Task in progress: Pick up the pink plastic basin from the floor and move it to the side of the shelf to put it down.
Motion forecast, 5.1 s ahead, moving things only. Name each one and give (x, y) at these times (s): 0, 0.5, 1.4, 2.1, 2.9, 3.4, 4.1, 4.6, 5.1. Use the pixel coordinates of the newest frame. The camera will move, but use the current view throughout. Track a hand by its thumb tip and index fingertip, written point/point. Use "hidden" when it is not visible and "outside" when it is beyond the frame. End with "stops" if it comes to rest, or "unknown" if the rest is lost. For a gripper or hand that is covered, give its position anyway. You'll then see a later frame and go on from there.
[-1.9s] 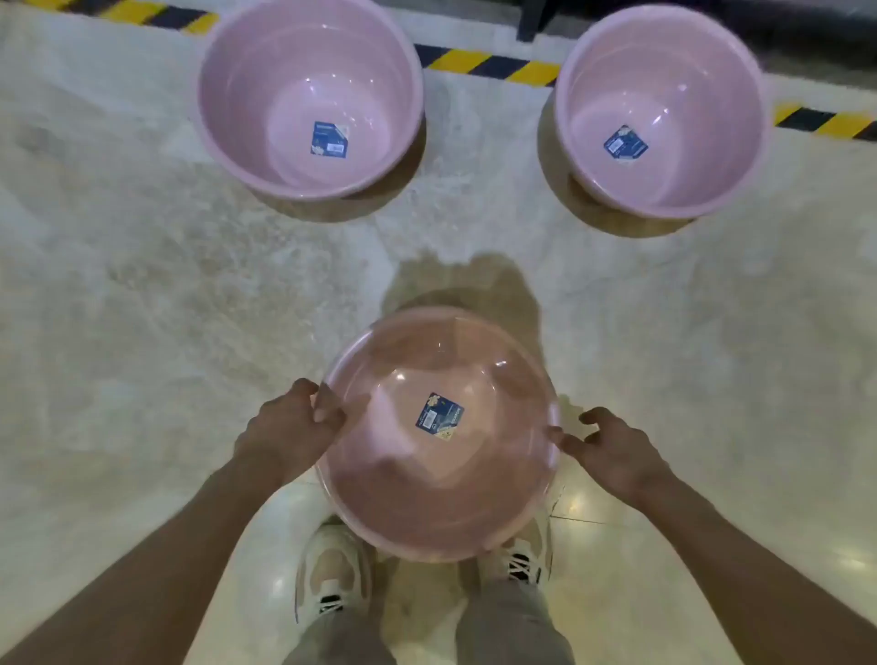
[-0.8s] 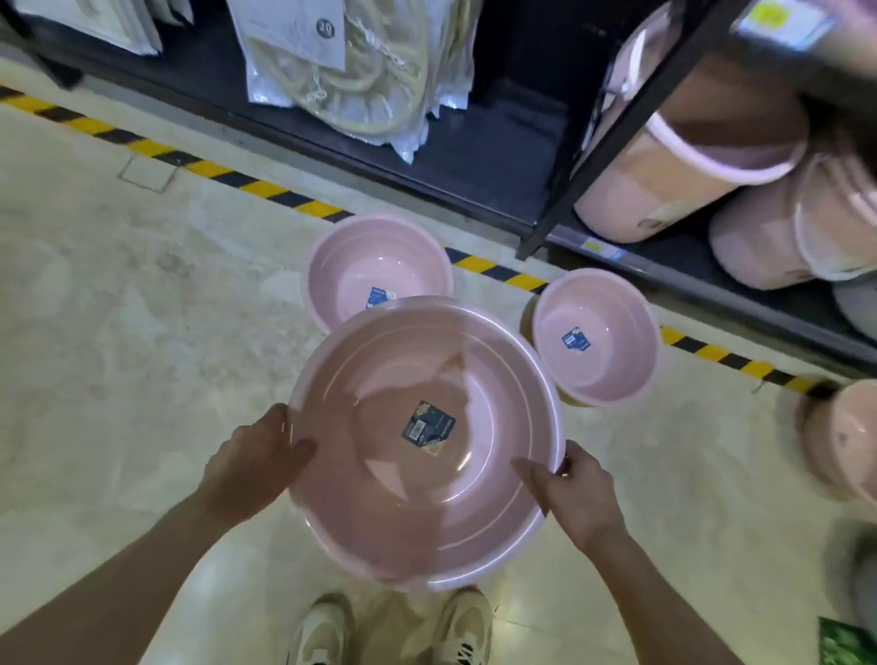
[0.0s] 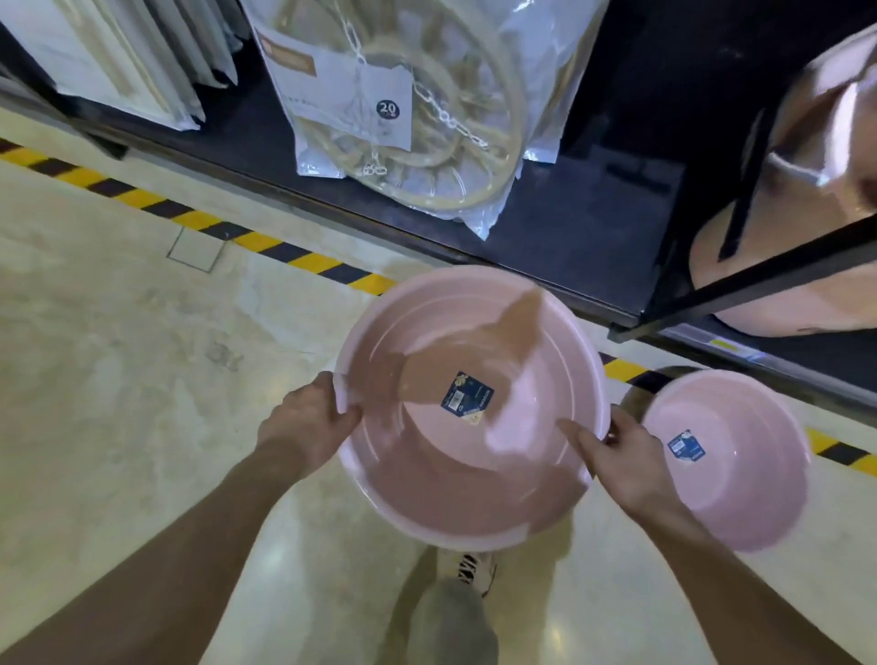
pink plastic basin: (471, 407) (448, 365) (499, 383) (858, 539) (737, 470) (741, 473) outside outside outside
left hand: (362, 401)/(337, 393) (360, 371)/(347, 370) (409, 363)/(388, 356) (750, 436)/(729, 417) (683, 401)/(669, 381) (687, 410)/(690, 392) outside outside outside
right hand: (568, 421)/(580, 425) (529, 400)/(534, 395) (582, 451)/(593, 450) outside (772, 558)/(778, 567) (768, 558)/(772, 570) outside outside outside

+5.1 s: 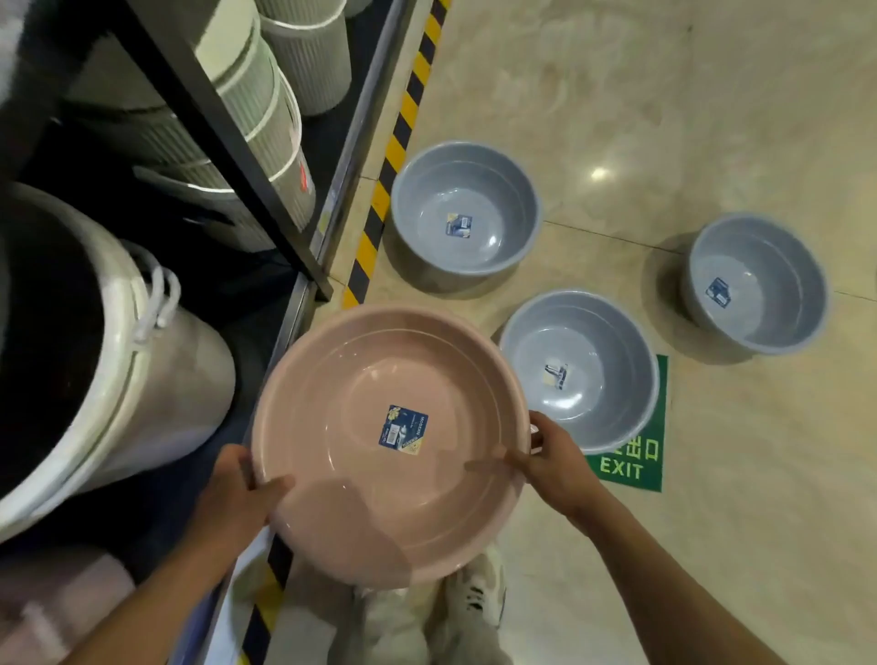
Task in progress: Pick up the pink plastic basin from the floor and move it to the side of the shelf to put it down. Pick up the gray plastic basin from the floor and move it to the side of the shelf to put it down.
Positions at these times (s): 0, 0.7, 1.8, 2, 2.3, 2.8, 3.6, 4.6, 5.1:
pink plastic basin: (392, 444) (392, 406) (374, 399) stops
gray plastic basin: (578, 372) (578, 372) (578, 372) (578, 372) (578, 372) (574, 372) (577, 347) (463, 231) (456, 242)
left hand: (293, 484)/(264, 463) (319, 439)/(300, 423) (351, 402)/(339, 384) (416, 343)/(402, 325) (511, 324)/(501, 315) (524, 340)/(495, 331) (512, 304)/(496, 314) (404, 208)/(399, 212) (410, 221)/(387, 224)
right hand: (495, 456)/(507, 417) (457, 405)/(469, 386) (502, 386)/(521, 369) (584, 364)/(606, 350) (664, 376)/(683, 364) (651, 382)/(669, 382) (656, 346)/(663, 349) (537, 188)/(541, 183) (530, 198)/(537, 197)

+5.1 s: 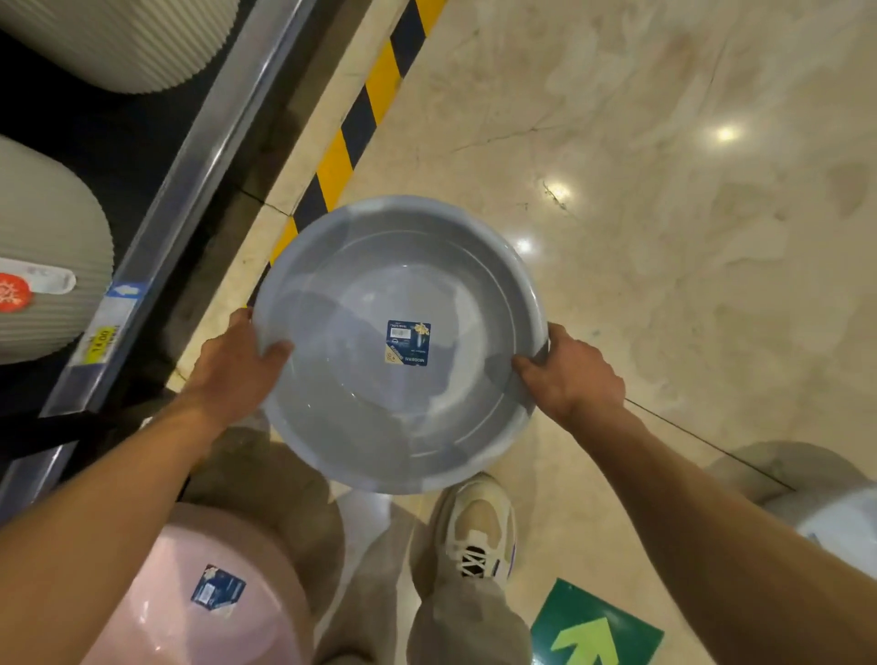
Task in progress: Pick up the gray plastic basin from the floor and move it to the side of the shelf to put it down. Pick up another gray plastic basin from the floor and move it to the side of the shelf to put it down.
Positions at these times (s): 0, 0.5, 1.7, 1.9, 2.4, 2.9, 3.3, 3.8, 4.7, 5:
gray plastic basin: (400, 344) (367, 328) (367, 328) (367, 328) (367, 328) hidden hidden hidden hidden hidden
gray plastic basin: (839, 528) (839, 528) (801, 572) (844, 590) (777, 495) (391, 367) (412, 346) (394, 344) hidden hidden
left hand: (290, 342)/(258, 329) (604, 439)/(554, 349) (794, 580)/(758, 571) (828, 596)/(811, 594) (714, 634)/(636, 573) (219, 436)/(206, 426) (285, 389)/(270, 385) (277, 378)/(256, 381) outside outside
right hand: (518, 354)/(541, 338) outside outside outside outside (547, 401)/(565, 374) (515, 372)/(537, 366) (548, 388)/(563, 370) outside outside

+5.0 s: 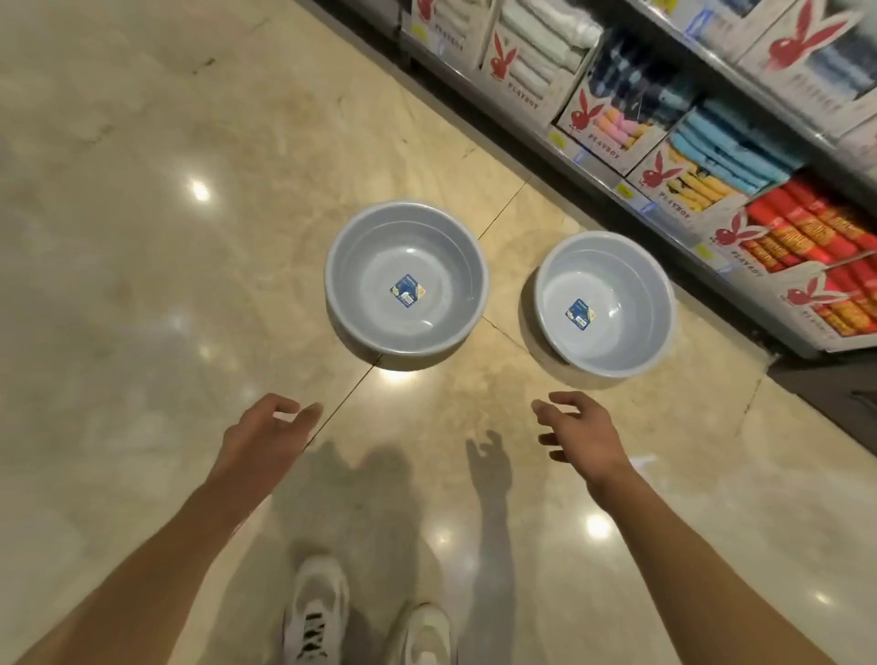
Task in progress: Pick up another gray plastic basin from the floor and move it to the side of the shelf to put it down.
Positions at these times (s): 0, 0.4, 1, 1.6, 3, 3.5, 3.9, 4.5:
gray plastic basin: (406, 280) (406, 280) (423, 283) (609, 298) (377, 139) outside outside outside
left hand: (320, 403)/(307, 415) (350, 294)/(320, 292) (364, 256)/(352, 246) (558, 256)/(552, 243) (269, 121)/(238, 135) outside outside outside
right hand: (533, 405)/(545, 401) (486, 317)/(499, 321) (495, 295)/(502, 287) (681, 332)/(693, 328) (481, 85)/(495, 48) outside outside outside

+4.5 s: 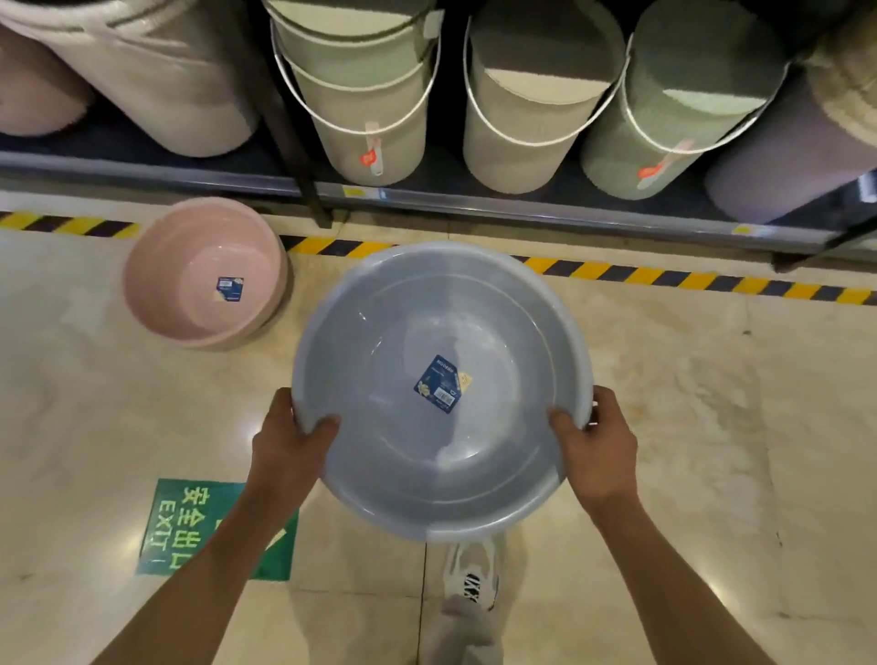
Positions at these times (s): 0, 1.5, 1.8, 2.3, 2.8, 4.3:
gray plastic basin: (443, 391) (414, 325) (398, 319) (237, 217) (84, 212) (113, 235)
left hand: (336, 419)/(317, 410) (349, 349)/(341, 354) (326, 342)/(324, 351) (130, 275)/(149, 287) outside/(11, 309) (58, 310)/(70, 330)
right hand: (558, 409)/(572, 396) (477, 336)/(489, 329) (460, 323)/(467, 316) (325, 191)/(328, 182) (178, 170)/(175, 162) (186, 200)/(175, 189)

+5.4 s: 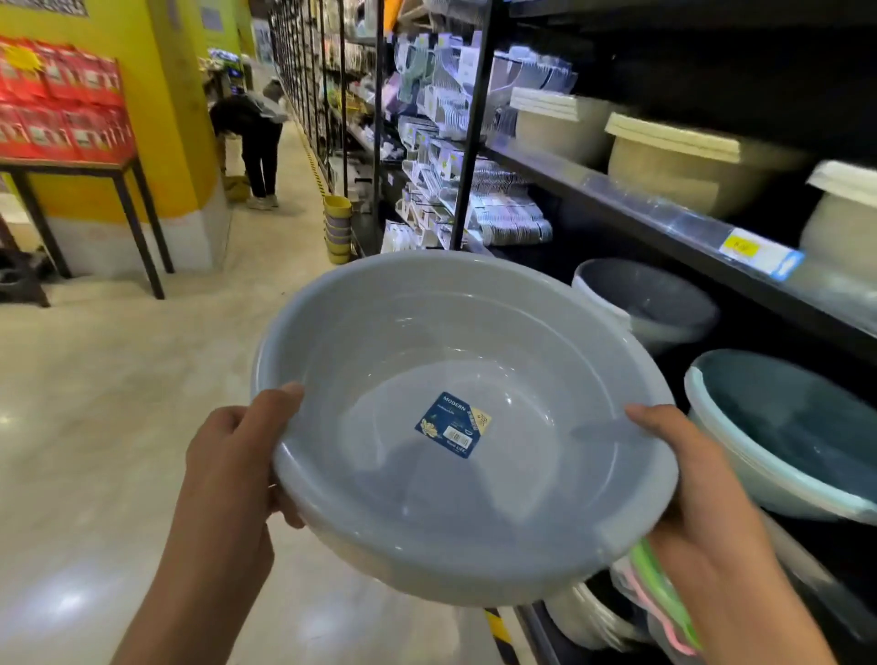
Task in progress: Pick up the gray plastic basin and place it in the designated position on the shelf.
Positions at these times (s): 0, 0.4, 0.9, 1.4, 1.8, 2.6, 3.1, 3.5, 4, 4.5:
gray plastic basin: (463, 425) (471, 374) (491, 278) (469, 238) (467, 220) (502, 221) (517, 225) (523, 227) (522, 235) (519, 226)
left hand: (296, 402)/(308, 423) (324, 336)/(335, 379) (400, 250)/(392, 279) (407, 213)/(399, 242) (423, 201)/(416, 220) (471, 198)/(469, 213) (497, 201)/(493, 211) (502, 203)/(501, 216) (502, 214)/(499, 223) (493, 213)/(498, 222)
right hand: (621, 415)/(600, 400) (622, 379)/(606, 371) (586, 280)/(574, 282) (536, 247)/(534, 239) (520, 230)/(520, 225) (535, 234)/(536, 245) (547, 233)/(552, 252) (554, 235)/(561, 245) (549, 247)/(557, 257) (529, 238)/(537, 253)

